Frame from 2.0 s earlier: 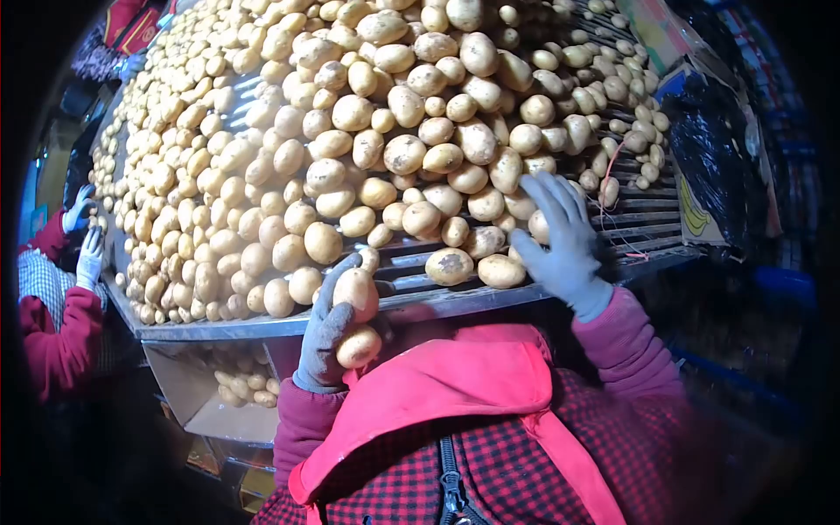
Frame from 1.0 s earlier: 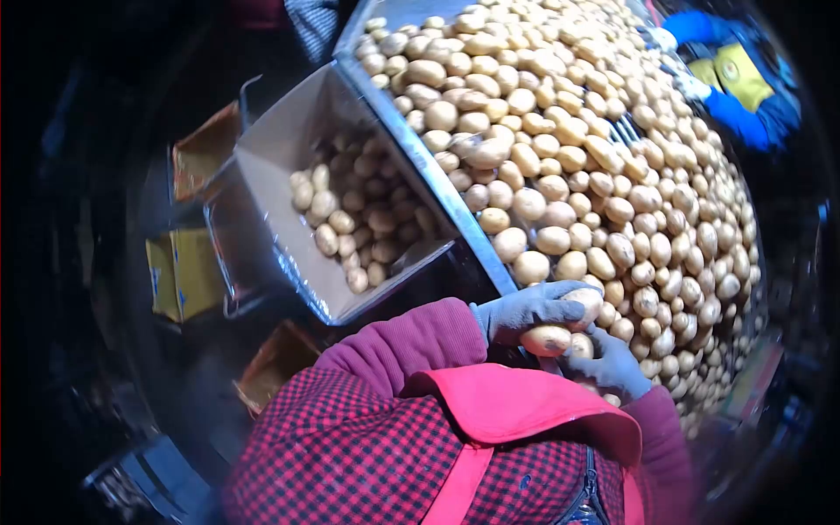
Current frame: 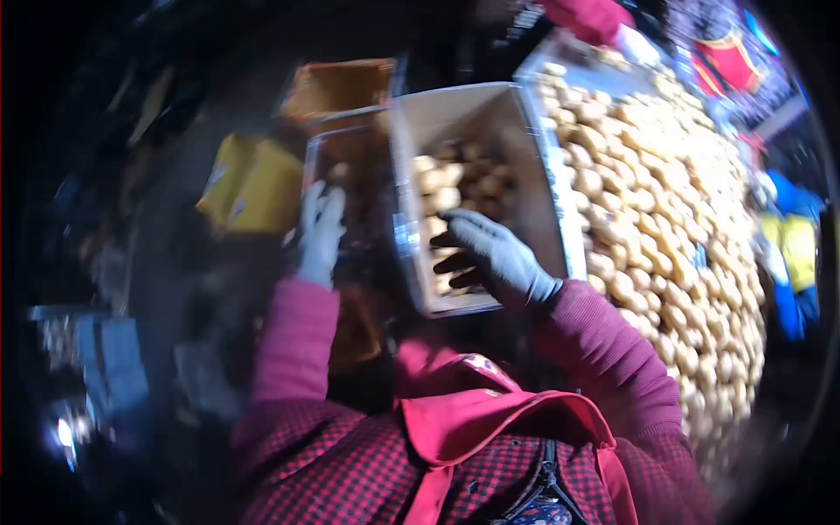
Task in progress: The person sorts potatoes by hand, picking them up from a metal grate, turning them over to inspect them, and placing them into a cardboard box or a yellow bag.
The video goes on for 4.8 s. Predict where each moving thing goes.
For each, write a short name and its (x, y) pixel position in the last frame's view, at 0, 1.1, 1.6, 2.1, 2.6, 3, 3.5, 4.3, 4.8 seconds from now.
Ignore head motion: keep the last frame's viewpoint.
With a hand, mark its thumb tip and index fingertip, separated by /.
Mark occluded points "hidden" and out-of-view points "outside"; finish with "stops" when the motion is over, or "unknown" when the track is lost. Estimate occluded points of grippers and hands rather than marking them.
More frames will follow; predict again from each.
left hand: (333, 195)/(325, 186) (654, 192)/(664, 162) (658, 238)/(663, 230) (673, 244)/(673, 232) (653, 222)/(672, 185) (671, 212)/(683, 187) (691, 163)/(700, 145) (664, 169)/(668, 158) (585, 137)/(579, 118)
right hand: (450, 225)/(438, 216) (669, 323)/(693, 299) (702, 229)/(712, 217) (723, 243)/(727, 232) (703, 308)/(700, 289) (707, 311)/(697, 288) (704, 305)/(698, 286) (695, 304)/(693, 286) (704, 306)/(699, 283)

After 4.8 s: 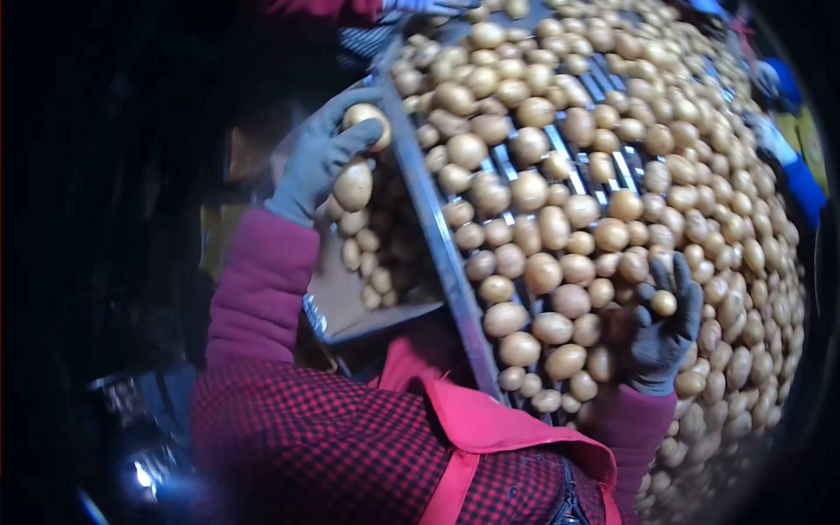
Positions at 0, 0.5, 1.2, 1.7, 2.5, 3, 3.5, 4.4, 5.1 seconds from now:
pair of yellow potatoes: (360, 155) (305, 244) hidden hidden hidden hidden hidden hidden hidden
yellow potato: hidden hidden hidden hidden (495, 35) (351, 191) hidden hidden hidden
left hand: (377, 127)/(379, 101) (295, 220)/(291, 206) (536, 107)/(554, 84) (567, 87)/(572, 66) (507, 43)/(500, 24) (356, 199)/(357, 163) (515, 110)/(515, 86) (429, 157)/(438, 110) (611, 275)/(648, 239)
right hand: (681, 299)/(675, 258) (701, 295)/(685, 255) (675, 294)/(674, 256) (676, 295)/(672, 257) (681, 290)/(669, 258) (662, 297)/(676, 256) (685, 289)/(670, 254) (681, 290)/(670, 255) (687, 288)/(673, 252)

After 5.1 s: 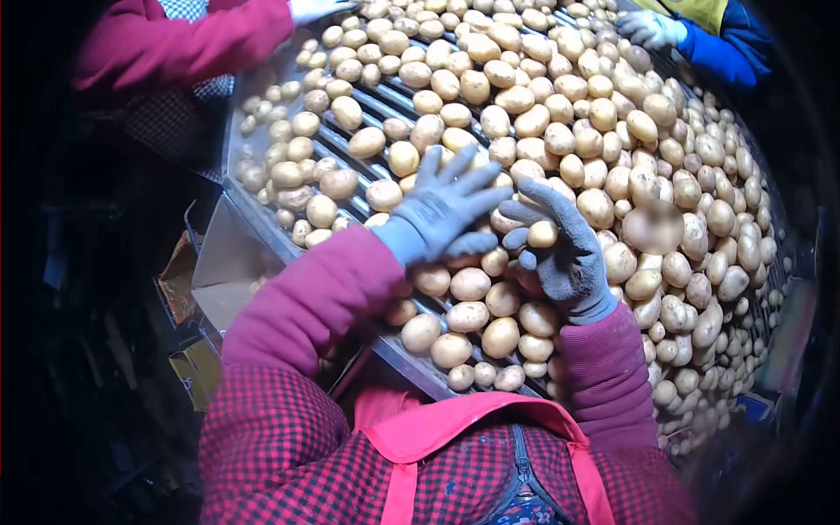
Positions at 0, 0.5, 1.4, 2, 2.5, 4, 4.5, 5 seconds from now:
pair of large spotted potatoes: hidden hidden hidden hidden hidden hidden (461, 346) (354, 350)
left hand: (490, 240)/(506, 186) (502, 128)/(515, 99) (525, 188)/(518, 153) (358, 253)/(365, 243) (440, 287)/(433, 272) (452, 368)/(460, 332) (456, 366)/(464, 343) (423, 365)/(412, 330)
right hand: (557, 209)/(525, 184) (548, 220)/(525, 195) (609, 242)/(597, 219) (521, 200)/(518, 187) (477, 339)/(470, 302) (481, 360)/(469, 328) (474, 333)/(447, 302) (358, 385)/(339, 297)

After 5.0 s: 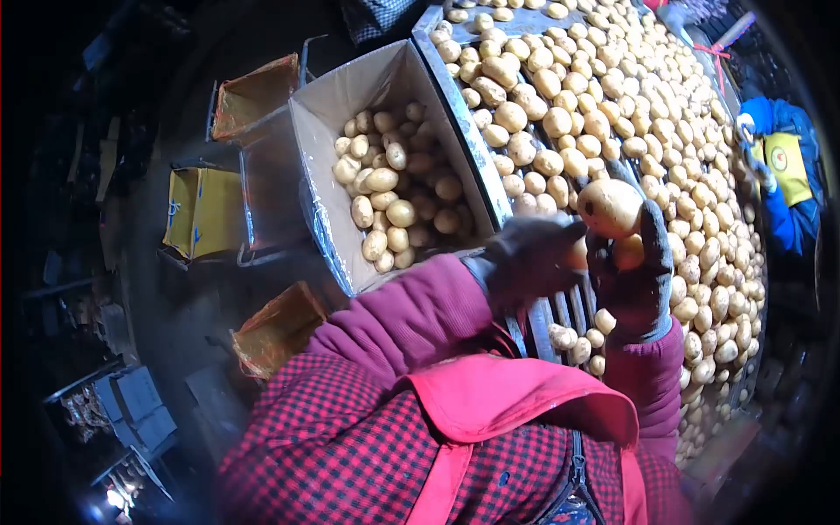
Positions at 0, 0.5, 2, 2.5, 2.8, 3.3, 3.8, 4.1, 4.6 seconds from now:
pair of large spotted potatoes: (614, 219) (639, 216) hidden hidden hidden hidden hidden hidden hidden
large tan potato: (575, 255) (584, 142) hidden hidden hidden hidden hidden hidden hidden
pale oval potato: hidden hidden (624, 295) (620, 260) (524, 216) hidden hidden hidden hidden
pale potato: hidden hidden (583, 291) (590, 245) (487, 198) hidden hidden hidden hidden
yellow oval potato: hidden hidden hidden hidden hidden hidden (623, 168) (554, 186) (255, 185)
left hand: (576, 278)/(573, 247) (604, 162)/(578, 128) (592, 303)/(607, 274) (595, 271)/(601, 230) (501, 235)/(502, 178) (613, 154)/(610, 126) (628, 181)/(627, 167) (563, 199)/(567, 164) (271, 181)/(248, 168)
right hand: (597, 249)/(623, 179) (668, 215)/(638, 196) (617, 303)/(630, 287) (627, 262)/(613, 247) (531, 221)/(509, 194) (586, 259)/(572, 242) (594, 273)/(582, 262) (595, 268)/(582, 256) (589, 276)/(576, 261)

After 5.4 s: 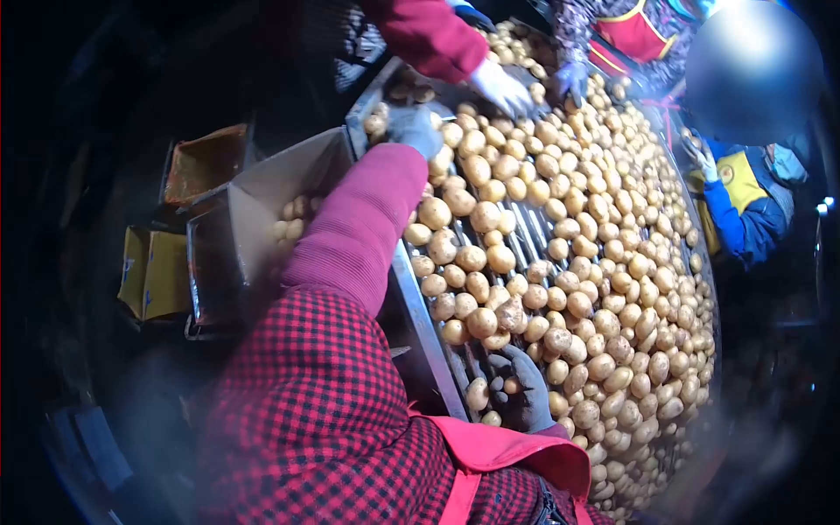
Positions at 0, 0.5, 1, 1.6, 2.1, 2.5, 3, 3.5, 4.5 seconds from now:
yellow potato: hidden (241, 286) (114, 303) hidden hidden hidden hidden hidden hidden
small round potato: (512, 385) (511, 385) (511, 385) (530, 421) (563, 425) (561, 421) (560, 419) (454, 387) hidden
blemished oval potato: hidden hidden hidden hidden hidden hidden (555, 274) (261, 354) hidden
left hand: (439, 131)/(426, 117) (217, 287)/(226, 272) (117, 297)/(117, 294) (487, 374)/(519, 352) (518, 218)/(533, 184) (537, 226)/(538, 209) (557, 279)/(567, 246) (264, 366)/(268, 336) (225, 170)/(192, 140)
right hand: (520, 359)/(505, 347) (520, 375)/(504, 354) (512, 370)/(507, 352) (548, 405)/(531, 386) (582, 422)/(568, 403) (580, 418)/(564, 398) (581, 414)/(564, 394) (468, 376)/(448, 353) (455, 380)/(447, 354)

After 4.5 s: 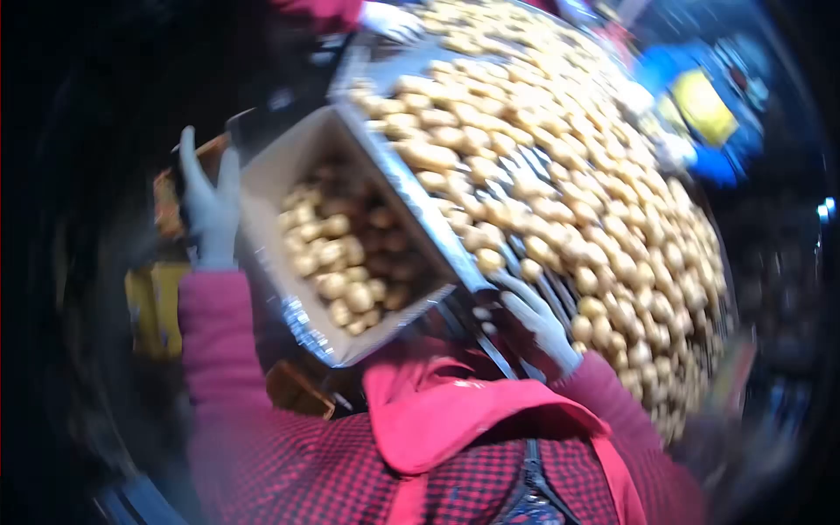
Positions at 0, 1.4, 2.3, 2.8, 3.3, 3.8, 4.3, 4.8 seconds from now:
handful of large potatoes: hidden hidden hidden hidden hidden hidden (523, 220) (213, 276)
left hand: (235, 155)/(195, 134) (563, 150)/(590, 132) (618, 204)/(623, 194) (602, 232)/(602, 214) (564, 110)/(560, 87) (568, 156)/(565, 127) (537, 225)/(513, 190) (179, 277)/(176, 261)
right hand: (508, 295)/(490, 278) (550, 182)/(576, 150) (630, 218)/(645, 199) (599, 276)/(593, 249) (593, 116)/(593, 106) (591, 159)/(600, 143) (556, 211)/(531, 193) (235, 290)/(235, 248)

